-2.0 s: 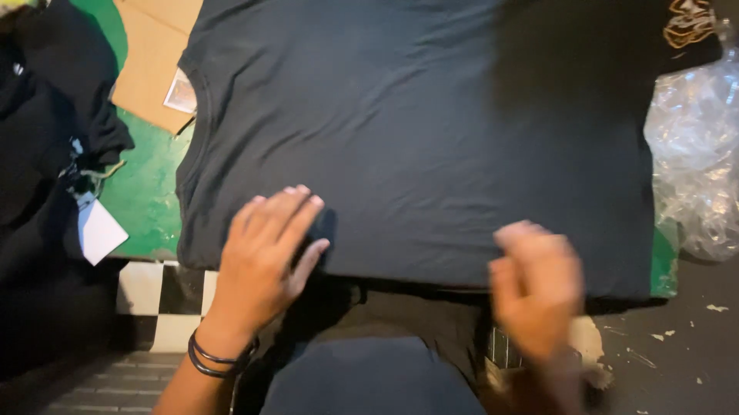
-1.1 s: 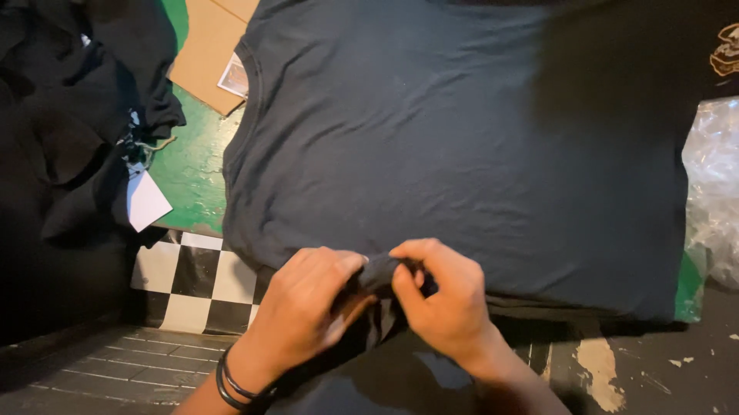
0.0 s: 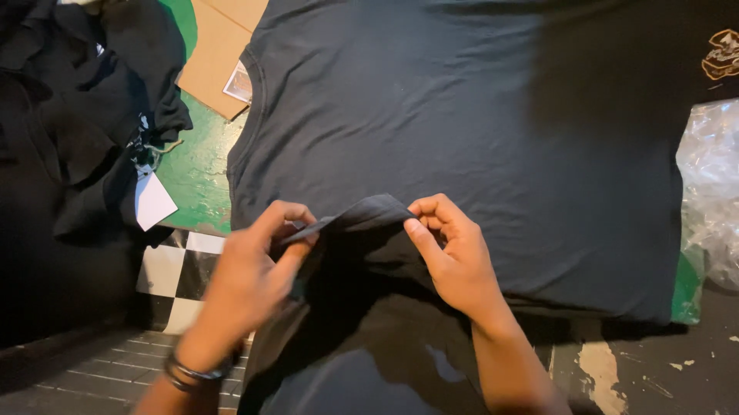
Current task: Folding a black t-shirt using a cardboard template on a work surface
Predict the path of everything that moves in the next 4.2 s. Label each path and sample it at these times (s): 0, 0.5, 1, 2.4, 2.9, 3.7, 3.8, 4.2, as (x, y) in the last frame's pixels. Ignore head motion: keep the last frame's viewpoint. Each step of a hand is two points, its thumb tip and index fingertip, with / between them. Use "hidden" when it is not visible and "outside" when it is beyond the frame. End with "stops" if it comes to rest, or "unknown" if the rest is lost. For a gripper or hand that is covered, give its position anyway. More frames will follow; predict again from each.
black t-shirt: (462, 150) (466, 143) (458, 143) (462, 138) (460, 142) (454, 153) (454, 151) (447, 145)
left hand: (309, 241)/(313, 229) (306, 145)/(276, 111) (266, 194)/(252, 207) (289, 250)/(316, 224) (296, 177)/(284, 134) (264, 176)/(228, 177) (258, 171)/(223, 171) (238, 160)/(208, 160)
right hand: (411, 222)/(410, 225) (427, 204)/(437, 179) (463, 277)/(468, 273) (502, 312)/(514, 314) (545, 247)/(575, 210) (451, 245)/(466, 198) (425, 246)/(433, 199) (418, 252)/(418, 204)

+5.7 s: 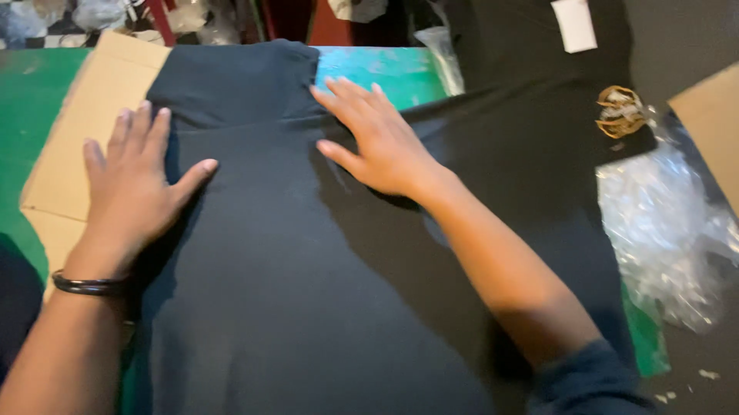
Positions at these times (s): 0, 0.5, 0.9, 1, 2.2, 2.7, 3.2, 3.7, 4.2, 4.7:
black t-shirt: (375, 282) (385, 272) (364, 260) (370, 259) (406, 274) stops
brown cardboard folding template: (83, 144) (83, 144) (83, 144) (83, 144) (83, 144) (101, 162) (102, 141) (11, 156) (330, 175) (357, 247)
left hand: (211, 165)/(165, 112) (326, 159)/(312, 93) (497, 197)/(498, 138) (495, 196)/(497, 139) (109, 259)/(23, 242) (71, 253)/(48, 246) (49, 254)/(15, 228) outside (114, 241)/(108, 220) (158, 236)/(140, 207)
right hand: (322, 146)/(313, 92) (556, 205)/(590, 171) (548, 207)/(591, 168) (546, 207)/(589, 167) (198, 301)/(171, 252) (200, 296)/(176, 246) (198, 295)/(172, 241) (197, 293)/(176, 234) (448, 180)/(388, 187) (436, 243)/(449, 175)

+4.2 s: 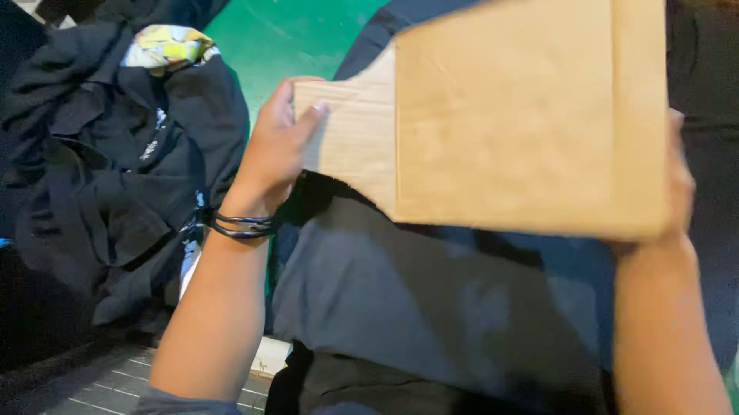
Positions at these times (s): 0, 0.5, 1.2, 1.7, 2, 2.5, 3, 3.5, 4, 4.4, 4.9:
brown cardboard folding template: (502, 127) (477, 209) (470, 220) (469, 225) (470, 237) (462, 238) (446, 244) (446, 253) (444, 255) (453, 258) (454, 255)
left hand: (323, 103)/(324, 86) (338, 120)/(332, 92) (485, 208)/(487, 154) (545, 200)/(548, 148) (523, 240)/(532, 183) (303, 222)/(287, 188) (283, 220)/(281, 213) (359, 249)/(345, 201) (382, 265)/(352, 207) (387, 276)/(351, 217) (378, 270)/(361, 226)
right hand: (659, 155)/(572, 150) (569, 230)/(608, 174) (519, 254)/(548, 191) (574, 205)/(607, 162) (585, 207)/(625, 165) (536, 227)/(563, 170) (517, 230)/(539, 186) (517, 225)/(538, 186) (522, 231)/(545, 182) (537, 226)/(583, 169) (549, 217)/(578, 175)

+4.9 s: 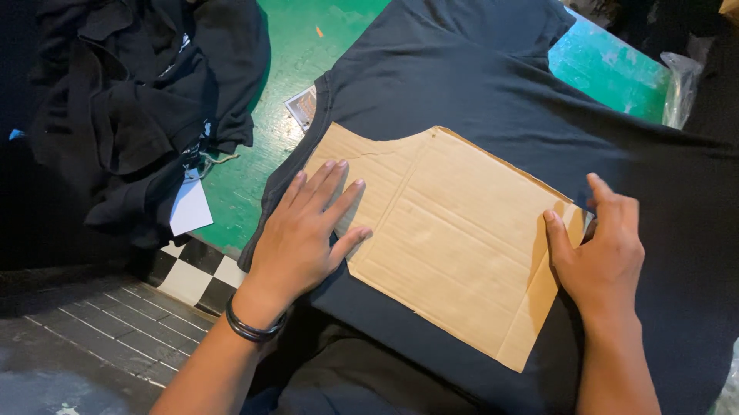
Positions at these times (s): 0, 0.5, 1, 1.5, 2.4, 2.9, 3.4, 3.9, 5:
left hand: (369, 231)/(361, 184) (376, 250)/(360, 183) (374, 240)/(358, 181) (372, 236)/(361, 180) (373, 228)/(361, 176) (369, 225)/(362, 174) (210, 160)/(265, 118) (260, 162)/(263, 143) (254, 241)/(244, 239)
right hand: (552, 216)/(591, 176) (552, 215)/(580, 185) (551, 214)/(574, 187) (549, 216)/(571, 189) (549, 215)/(568, 187) (549, 243)/(581, 184) (490, 334)/(511, 287) stops

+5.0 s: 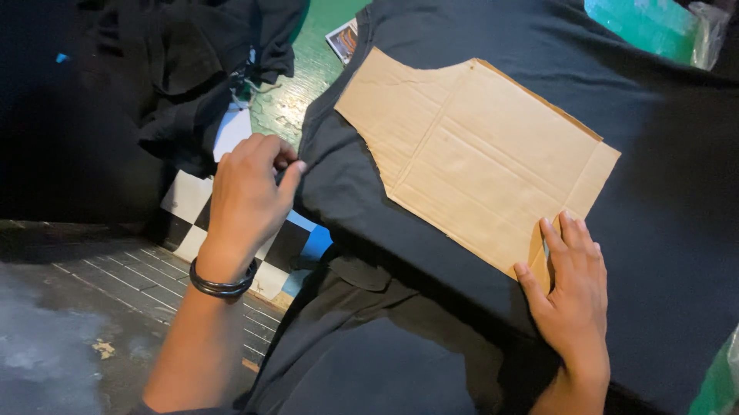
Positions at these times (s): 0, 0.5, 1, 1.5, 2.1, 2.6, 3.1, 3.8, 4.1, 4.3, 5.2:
left hand: (299, 168)/(291, 165) (283, 156)/(277, 160) (308, 127)/(297, 131) (292, 130)/(318, 105) (303, 138)/(299, 96) (284, 151)/(282, 123) (288, 143)/(293, 124) (296, 201)/(292, 207) (277, 214)/(247, 219) (275, 216)/(252, 220) (281, 170)/(268, 186)
right hand: (521, 266)/(545, 222) (520, 266)/(544, 223) (522, 266)/(545, 223) (521, 267)/(545, 223) (521, 267)/(544, 224) (521, 266)/(545, 223) (511, 269)/(538, 221) (327, 122)/(309, 102) (301, 115)/(311, 105) (302, 116)/(315, 106) (300, 117)/(318, 111)

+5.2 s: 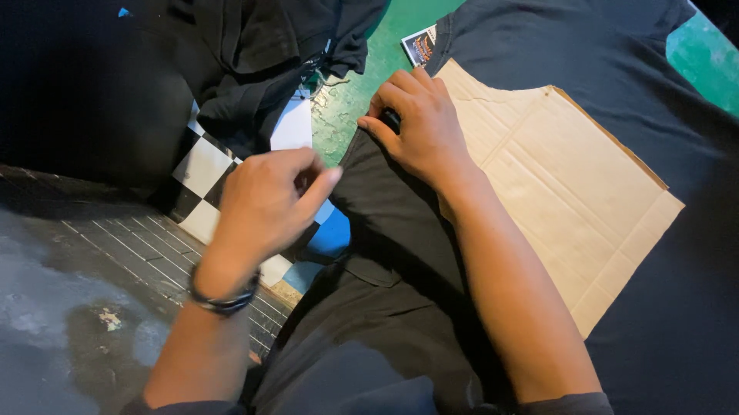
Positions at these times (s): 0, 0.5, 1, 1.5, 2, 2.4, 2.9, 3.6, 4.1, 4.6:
left hand: (335, 174)/(317, 188) (356, 159)/(357, 126) (353, 153)/(373, 127) (363, 149)/(376, 122) (336, 232)/(323, 210) (327, 230)/(320, 234) (312, 217)/(289, 230) (473, 194)/(479, 127) stops
right hand: (358, 120)/(379, 117) (377, 107)/(386, 105) (367, 280)/(367, 215) (391, 291)/(392, 239) (450, 258)/(470, 211) (448, 257)/(467, 211) (446, 257)/(464, 212) (546, 316)/(581, 274) (558, 319)/(608, 283) (569, 316)/(608, 286)

